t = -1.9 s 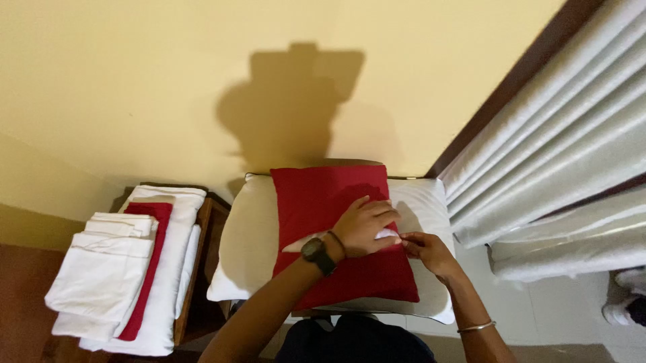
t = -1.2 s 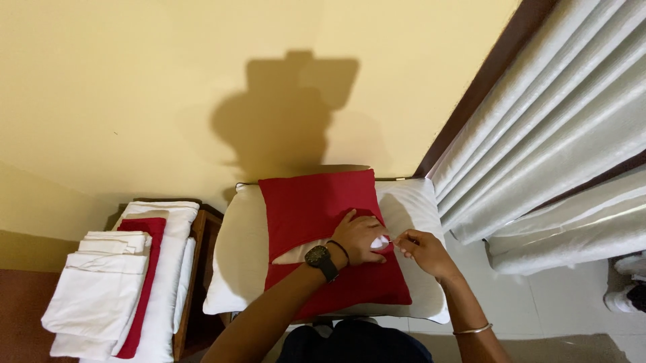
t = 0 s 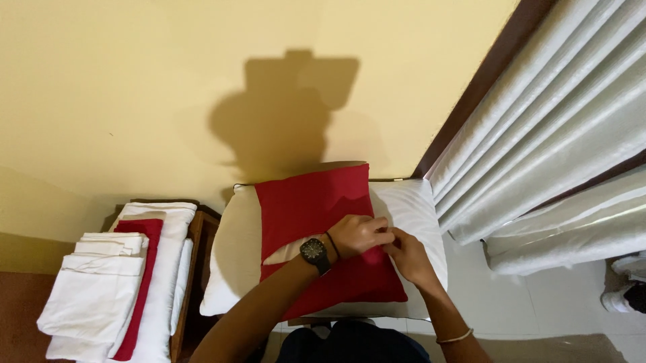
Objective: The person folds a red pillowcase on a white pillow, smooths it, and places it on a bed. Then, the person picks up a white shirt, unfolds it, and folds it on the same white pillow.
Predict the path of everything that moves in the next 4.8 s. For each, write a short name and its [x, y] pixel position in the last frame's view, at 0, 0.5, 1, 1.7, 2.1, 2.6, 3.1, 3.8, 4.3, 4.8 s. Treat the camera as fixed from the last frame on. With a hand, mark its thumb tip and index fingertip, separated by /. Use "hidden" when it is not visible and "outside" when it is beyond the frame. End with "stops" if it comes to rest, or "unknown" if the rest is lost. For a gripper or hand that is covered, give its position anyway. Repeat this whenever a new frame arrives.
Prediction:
left hand: [389, 231]/[380, 235] [377, 230]/[370, 233] [361, 228]/[358, 232] [350, 224]/[361, 223] [344, 223]/[353, 225] [326, 228]/[334, 228] [319, 227]/[327, 224] [306, 233]/[312, 229] [287, 238]/[297, 233] [271, 236]/[283, 235]
right hand: [386, 243]/[384, 236] [384, 244]/[382, 234] [392, 246]/[388, 235] [367, 232]/[369, 229] [374, 230]/[377, 230] [379, 230]/[382, 230] [338, 238]/[336, 228] [341, 233]/[342, 229] [344, 233]/[343, 228] [348, 227]/[348, 224]

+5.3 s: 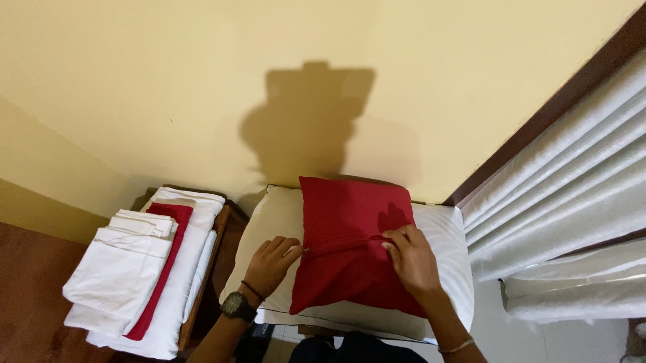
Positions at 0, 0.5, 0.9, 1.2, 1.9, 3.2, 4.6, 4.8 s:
red cushion: [358, 245] [360, 242] [366, 225] [385, 250] [370, 274] [367, 292] [373, 252] [362, 251]
left hand: [294, 251]/[305, 248] [316, 298]/[329, 281] [296, 237]/[301, 232] [294, 211]/[299, 201] [333, 280]/[327, 250] [313, 313]/[306, 306] [309, 265]/[309, 267] [316, 257]/[301, 241]
right hand: [384, 244]/[384, 238] [397, 307]/[387, 271] [447, 241]/[434, 235] [496, 201]/[485, 194] [438, 295]/[433, 293] [419, 313]/[429, 309] [424, 254]/[439, 227] [406, 248]/[414, 238]

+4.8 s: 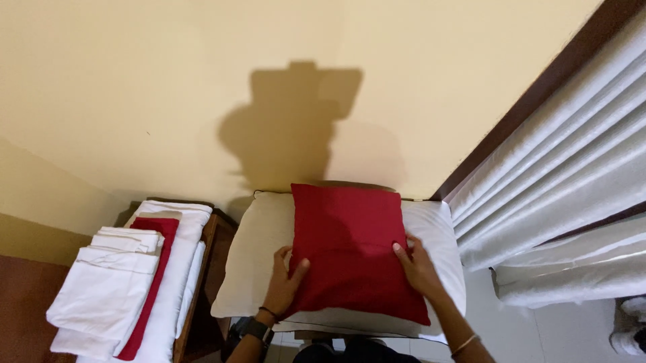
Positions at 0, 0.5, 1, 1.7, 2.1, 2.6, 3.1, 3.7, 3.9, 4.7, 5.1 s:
red cushion: [352, 253] [353, 269] [350, 255] [352, 265] stops
left hand: [305, 264]/[290, 247] [310, 309]/[296, 274] [341, 212]/[341, 196] [353, 240]/[336, 219] [351, 245]/[334, 224] [349, 247]/[335, 223] [351, 238]/[337, 221] [354, 216]/[351, 205] [325, 208]/[321, 204] [351, 221]/[350, 205] [299, 214]/[291, 208]
right hand: [397, 247]/[404, 236] [399, 279]/[417, 263] [379, 208]/[378, 187] [376, 218]/[380, 204] [353, 215]/[351, 204] [340, 219]/[341, 206] [372, 213]/[376, 203] [362, 230]/[376, 213] [360, 228]/[374, 213] [368, 227]/[374, 211] [372, 225]/[379, 210]

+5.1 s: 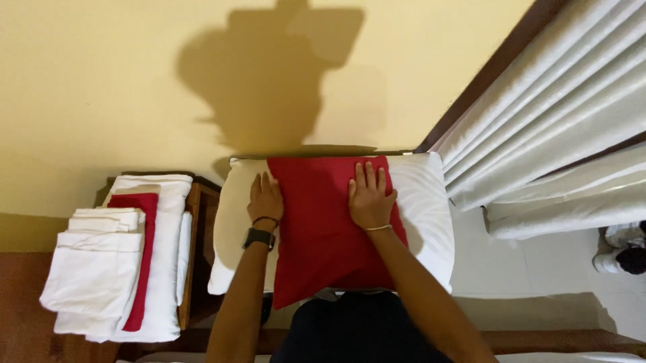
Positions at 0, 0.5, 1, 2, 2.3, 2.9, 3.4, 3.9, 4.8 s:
red cushion: [335, 225] [331, 211] [326, 209] [331, 191] [328, 188] [323, 180] [317, 190] [317, 194] [300, 140]
left hand: [276, 179]/[266, 174] [321, 179]/[314, 163] [290, 164]/[264, 161] [326, 172]/[324, 159] [322, 171]/[319, 155] [293, 158]/[274, 155] [142, 110]/[129, 100] [239, 139]/[197, 121] [195, 163]/[215, 149]
right hand: [351, 180]/[358, 164] [341, 165]/[352, 151] [339, 163]/[361, 148] [332, 178]/[338, 157] [332, 170]/[342, 152] [351, 161]/[376, 154] [365, 171]/[374, 178] [368, 169]/[374, 173] [348, 169]/[378, 109]

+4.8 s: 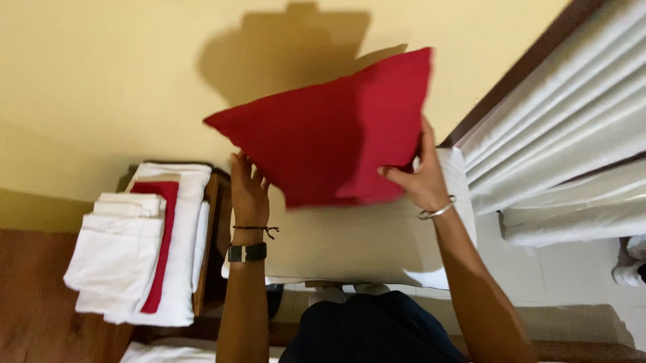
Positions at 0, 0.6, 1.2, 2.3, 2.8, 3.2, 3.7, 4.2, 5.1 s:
red cushion: [333, 136] [343, 204] [353, 218] [357, 224] [357, 224] [355, 228] [358, 228] [355, 229] [346, 217]
left hand: [230, 152]/[248, 141] [310, 217]/[280, 198] [318, 233]/[301, 203] [339, 237]/[339, 214] [270, 186]/[260, 173] [272, 226]/[259, 213] [312, 179]/[304, 161] [316, 173]/[308, 166] [340, 188]/[327, 172]
right hand: [379, 168]/[414, 110] [420, 219]/[410, 217] [380, 226]/[403, 199] [308, 179]/[306, 167] [332, 171]/[336, 163] [332, 173]/[336, 167] [351, 170]/[344, 162] [354, 171]/[361, 166] [347, 189]/[353, 169]

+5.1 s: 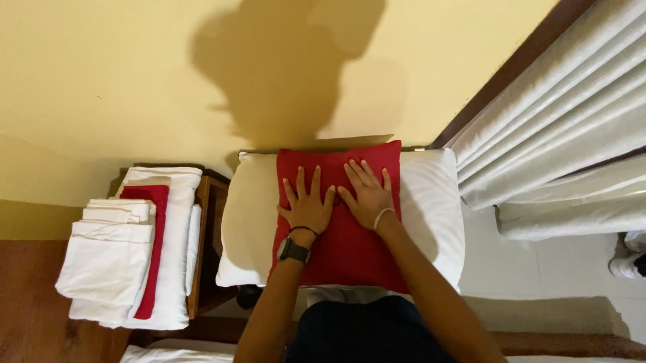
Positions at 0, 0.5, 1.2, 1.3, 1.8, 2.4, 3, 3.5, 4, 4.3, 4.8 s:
red cushion: [339, 216] [343, 212] [347, 210] [347, 210] [347, 207] [342, 206] [340, 206] [343, 207] [344, 196] [381, 202] [362, 218]
left hand: [332, 186]/[318, 170] [335, 181]/[321, 165] [337, 175]/[321, 161] [337, 177]/[320, 162] [342, 176]/[331, 159] [337, 226]/[326, 202] [379, 212]/[377, 188] [338, 189]/[330, 170] [354, 172]/[342, 141] [292, 183]/[307, 161] [325, 193]/[317, 169]
right hand: [339, 187]/[345, 165] [350, 201]/[350, 178] [331, 233]/[337, 204] [340, 242]/[342, 212] [385, 231]/[404, 206] [378, 221]/[400, 202] [381, 219]/[403, 204] [388, 216]/[399, 211] [359, 222]/[351, 178] [319, 239]/[307, 208] [358, 191]/[341, 170]

